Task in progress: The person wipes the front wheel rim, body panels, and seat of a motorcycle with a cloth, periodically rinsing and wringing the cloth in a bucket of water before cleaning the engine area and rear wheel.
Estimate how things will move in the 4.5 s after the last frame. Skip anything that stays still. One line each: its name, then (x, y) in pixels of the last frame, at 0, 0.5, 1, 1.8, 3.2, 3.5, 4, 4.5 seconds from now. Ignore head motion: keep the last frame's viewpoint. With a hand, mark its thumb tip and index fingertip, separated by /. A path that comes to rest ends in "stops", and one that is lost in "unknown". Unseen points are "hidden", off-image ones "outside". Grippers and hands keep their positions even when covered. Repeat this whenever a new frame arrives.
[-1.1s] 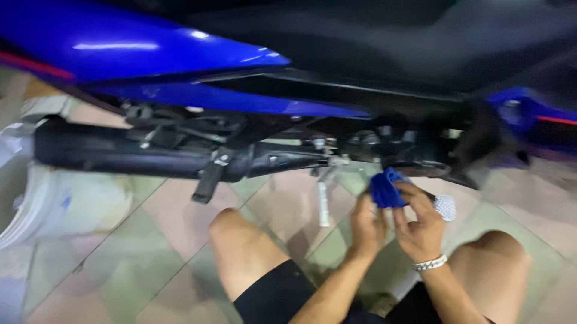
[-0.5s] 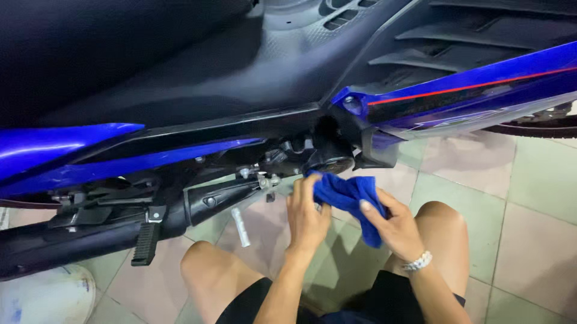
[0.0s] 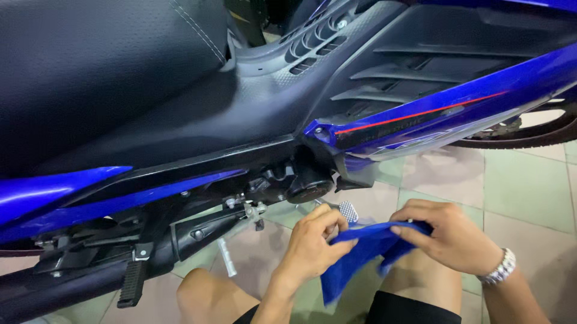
blue microfiber cloth: (368, 248) (365, 132) (406, 134) (553, 86) (361, 173) (369, 167) (349, 182) (358, 185)
left hand: (351, 240)/(341, 227) (365, 143)/(352, 117) (423, 148)/(428, 127) (413, 204)/(425, 183) (314, 280)/(316, 272) (290, 299)/(292, 292) (314, 295)/(317, 287) (326, 295)/(328, 286)
right hand: (392, 231)/(389, 220) (392, 148)/(398, 136) (475, 165)/(487, 157) (456, 92)/(481, 80) (355, 174)/(361, 165) (363, 158)/(362, 158) (337, 180)/(337, 174) (339, 194)/(351, 178)

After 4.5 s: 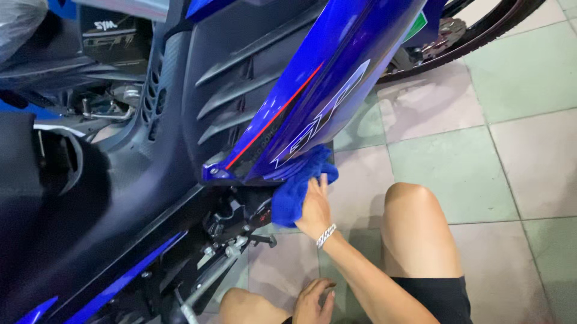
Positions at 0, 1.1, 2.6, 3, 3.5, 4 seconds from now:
blue microfiber cloth: (300, 186) (310, 174) (300, 199) (266, 211) (288, 198) (271, 227)
left hand: (332, 295)/(332, 285) (332, 307)/(331, 297) (342, 320)/(339, 307) (335, 305)/(334, 295) (327, 307)/(325, 295) (284, 264)/(274, 247)
right hand: (286, 204)/(290, 184) (298, 178)/(324, 147) (293, 201)/(296, 192) (248, 214)/(257, 184) (280, 208)/(280, 184) (265, 251)/(273, 205)

